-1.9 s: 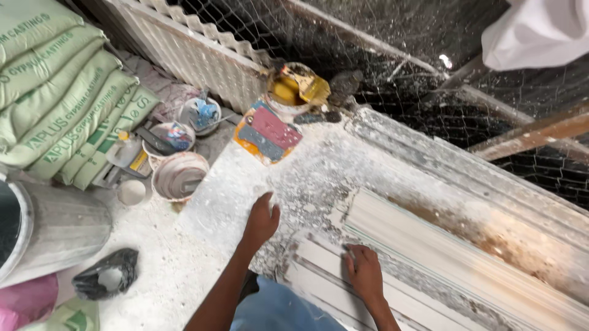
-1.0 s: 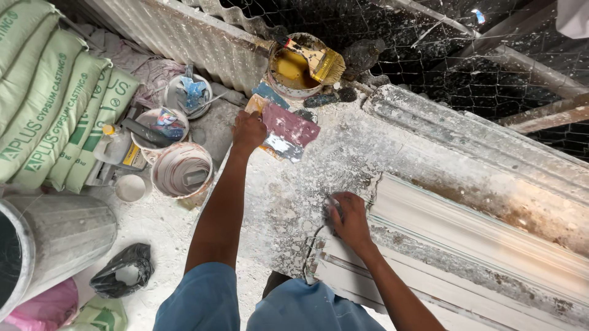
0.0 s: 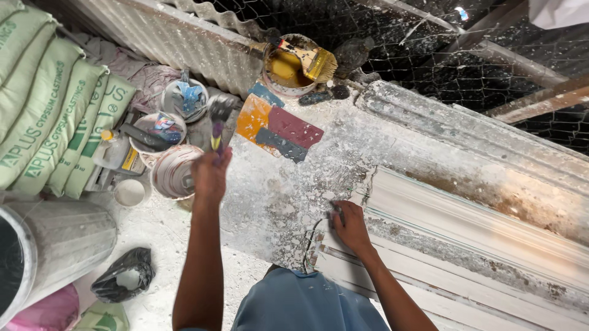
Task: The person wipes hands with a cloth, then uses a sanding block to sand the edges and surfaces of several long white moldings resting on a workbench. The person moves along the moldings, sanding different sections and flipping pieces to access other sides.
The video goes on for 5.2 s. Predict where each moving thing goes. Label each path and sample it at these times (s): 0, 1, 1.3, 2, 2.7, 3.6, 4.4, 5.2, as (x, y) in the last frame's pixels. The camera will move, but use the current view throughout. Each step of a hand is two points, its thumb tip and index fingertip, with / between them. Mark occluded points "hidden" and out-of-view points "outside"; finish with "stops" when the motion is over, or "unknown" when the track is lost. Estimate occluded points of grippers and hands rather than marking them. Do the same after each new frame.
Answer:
dark-bladed putty knife: (218, 120) (207, 196) (233, 216) (220, 227) (252, 267) (301, 277) (307, 265) (312, 245)
left hand: (214, 152)/(211, 150) (217, 211)/(204, 203) (243, 230)/(223, 221) (229, 233)/(231, 230) (254, 298)/(255, 273) (294, 311)/(302, 283) (301, 299)/(308, 271) (303, 283)/(311, 257)
right hand: (333, 213)/(333, 202) (334, 203)/(334, 191) (348, 233)/(346, 221) (377, 265)/(373, 254) (317, 258)/(304, 250) (340, 276)/(339, 266) (339, 271)/(340, 262) (340, 269)/(342, 262)

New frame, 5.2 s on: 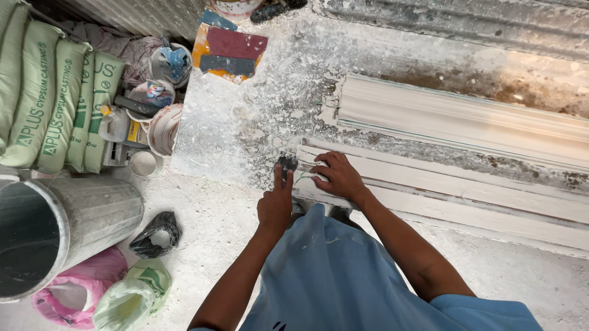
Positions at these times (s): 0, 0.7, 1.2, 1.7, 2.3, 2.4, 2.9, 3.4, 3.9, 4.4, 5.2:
dark-bladed putty knife: (287, 165) (287, 160) (288, 157) (288, 153) (281, 188) (281, 193) (287, 160) (284, 190) (281, 193) (281, 201) (288, 153)
left hand: (282, 201)/(287, 176) (281, 191)/(288, 165) (281, 186)/(288, 162) (283, 189)/(288, 165) (280, 215)/(283, 189) (281, 222)/(282, 195) (282, 203)/(286, 177) (282, 214)/(287, 190) (280, 225)/(282, 197) (290, 231)/(286, 203) (281, 182)/(291, 161)

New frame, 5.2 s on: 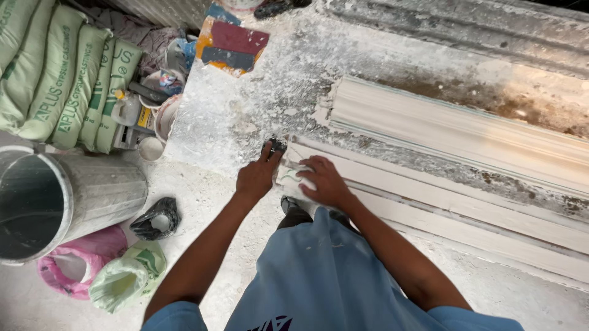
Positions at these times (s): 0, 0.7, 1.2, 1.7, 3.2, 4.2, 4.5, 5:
dark-bladed putty knife: (276, 146) (294, 133) (306, 142) (318, 142) (372, 158) (394, 168) (382, 166) (423, 177)
left hand: (266, 174)/(279, 155) (272, 144)/(293, 145) (285, 147)/(307, 152) (298, 143)/(319, 153) (354, 158)/(370, 169) (375, 168)/(391, 179) (361, 166)/(379, 175) (403, 179)/(420, 185)
right hand: (302, 187)/(299, 177) (283, 183)/(285, 168) (376, 193)/(390, 185) (387, 190)/(411, 188) (386, 190)/(411, 187) (385, 189)/(412, 190) (403, 209)/(428, 207) (475, 222)/(504, 219)

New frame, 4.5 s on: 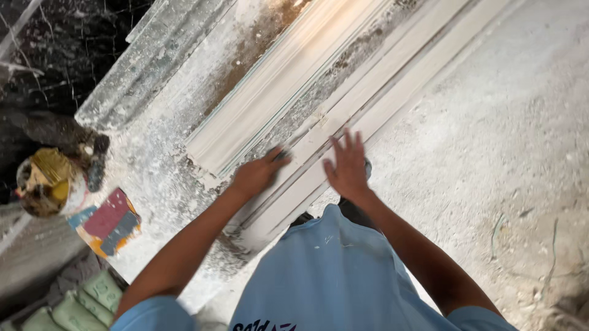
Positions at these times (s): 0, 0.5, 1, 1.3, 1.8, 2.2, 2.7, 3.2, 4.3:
dark-bladed putty knife: (280, 154) (308, 125) (347, 74) (285, 150) (337, 96) (322, 115) (301, 133) (351, 84) (343, 99)
left hand: (269, 173)/(287, 161) (300, 144)/(314, 130) (335, 101)/(352, 88) (281, 168)/(296, 150) (325, 114)/(344, 105) (316, 131)/(332, 121) (297, 150)/(311, 138) (341, 103)/(361, 93) (342, 113)/(358, 97)
right hand: (327, 159)/(337, 135) (377, 98)/(388, 71) (379, 97)/(390, 70) (377, 100)/(389, 73) (378, 99)/(390, 71) (379, 92)/(391, 69) (384, 89)/(390, 70) (384, 87)/(391, 67) (464, 36)/(474, 13)

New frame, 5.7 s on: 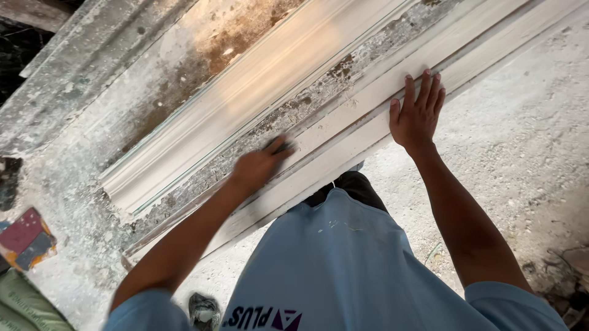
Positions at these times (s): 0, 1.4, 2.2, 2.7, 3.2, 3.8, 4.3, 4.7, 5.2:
dark-bladed putty knife: (281, 146) (417, 47) (426, 40) (425, 41) (378, 77) (396, 63) (439, 32) outside outside
left hand: (278, 162)/(297, 151) (400, 69)/(421, 61) (407, 61)/(434, 52) (413, 61)/(433, 50) (368, 92)/(393, 80) (385, 80)/(408, 68) (428, 47)/(450, 40) (492, 4)/outside outside
right hand: (395, 100)/(410, 77) (396, 103)/(418, 79) (502, 28)/outside (497, 29)/outside (502, 25)/outside (499, 26)/outside (506, 24)/outside (547, 21)/outside outside

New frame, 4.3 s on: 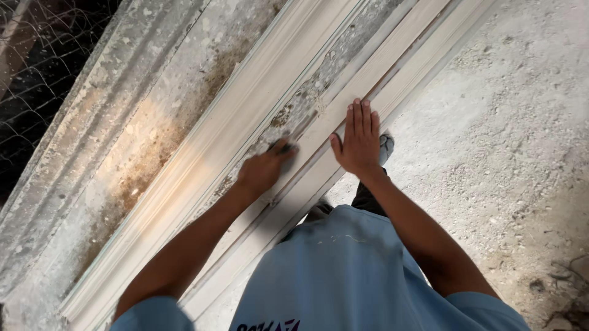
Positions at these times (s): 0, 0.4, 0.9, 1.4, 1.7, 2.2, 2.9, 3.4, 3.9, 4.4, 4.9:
dark-bladed putty knife: (284, 148) (336, 94) (339, 81) (337, 88) (332, 99) (356, 58) (377, 40) (344, 93) (352, 79) (402, 19) outside
left hand: (276, 163)/(298, 150) (322, 117)/(346, 101) (326, 108)/(348, 93) (330, 106)/(351, 90) (323, 117)/(344, 102) (337, 86)/(363, 69) (364, 64)/(388, 45) (342, 111)/(361, 86) (350, 99)/(370, 74) (390, 45)/(413, 26) (407, 21)/(430, 6)
right hand: (333, 134)/(353, 106) (360, 129)/(374, 94) (425, 32)/(445, 1) (424, 31)/(444, 0) (425, 30)/outside (424, 30)/outside (425, 30)/outside outside outside outside outside

